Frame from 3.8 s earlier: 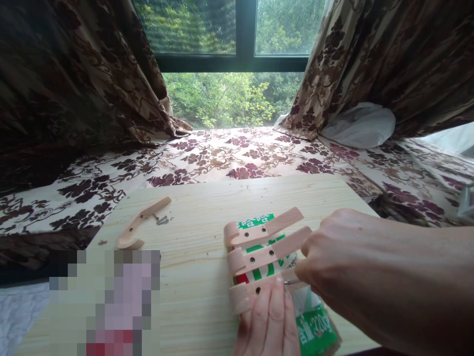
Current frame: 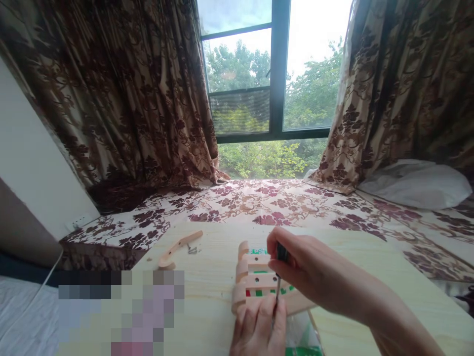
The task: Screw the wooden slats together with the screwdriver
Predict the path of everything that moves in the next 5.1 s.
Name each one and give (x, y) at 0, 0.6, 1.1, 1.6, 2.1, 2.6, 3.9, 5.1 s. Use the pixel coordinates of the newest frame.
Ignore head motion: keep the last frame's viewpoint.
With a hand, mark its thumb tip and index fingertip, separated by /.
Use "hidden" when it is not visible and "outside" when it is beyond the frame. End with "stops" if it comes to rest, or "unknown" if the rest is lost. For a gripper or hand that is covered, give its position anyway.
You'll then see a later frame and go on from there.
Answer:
black-handled screwdriver: (281, 259) (283, 260) (280, 263) (283, 261) (283, 261) (280, 260) (281, 263) (291, 277)
left hand: (267, 322)/(282, 303) (294, 350)/(281, 302) outside/(283, 303) (299, 353)/(284, 300) (306, 351)/(286, 302) (307, 350)/(286, 302) (305, 347)/(286, 301) (303, 344)/(284, 299)
right hand: (279, 262)/(276, 260) (276, 259)/(275, 252) (273, 261)/(283, 266) (278, 258)/(288, 264) (276, 258)/(289, 266) (274, 262)/(286, 267) (276, 265)/(291, 274) (304, 277)/(303, 288)

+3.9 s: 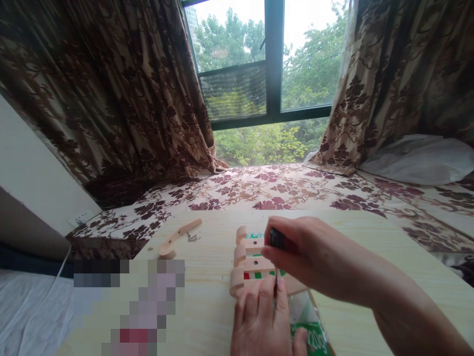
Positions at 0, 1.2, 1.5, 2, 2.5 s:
black-handled screwdriver: (276, 247) (286, 261) (275, 259) (274, 254) (271, 251)
right hand: (270, 250)/(287, 257) (300, 260)/(299, 271) (287, 252)/(288, 263) (285, 252)/(284, 259) (281, 254)/(287, 259)

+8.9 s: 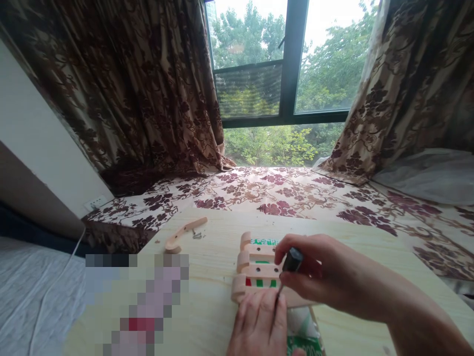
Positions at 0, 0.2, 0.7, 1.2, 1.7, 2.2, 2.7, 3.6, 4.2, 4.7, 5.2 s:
black-handled screwdriver: (290, 265) (286, 259) (284, 256) (284, 256) (284, 257) (286, 254) (292, 267) (289, 267) (290, 274) (285, 272) (284, 270)
left hand: (294, 349)/(279, 298) (300, 344)/(282, 298) (300, 347)/(283, 300) (300, 342)/(282, 296) (303, 334)/(285, 287) (300, 342)/(282, 296) (299, 343)/(281, 297) (299, 341)/(282, 296) (297, 339)/(281, 292) (292, 332)/(282, 289) (293, 332)/(281, 290)
right hand: (284, 277)/(280, 274) (279, 272)/(288, 279) (277, 265)/(293, 274) (276, 270)/(294, 274) (278, 269)/(293, 273) (278, 264)/(289, 266) (284, 276)/(280, 271) (287, 278)/(282, 274) (307, 272)/(305, 284) (296, 269)/(293, 271) (296, 270)/(294, 270)

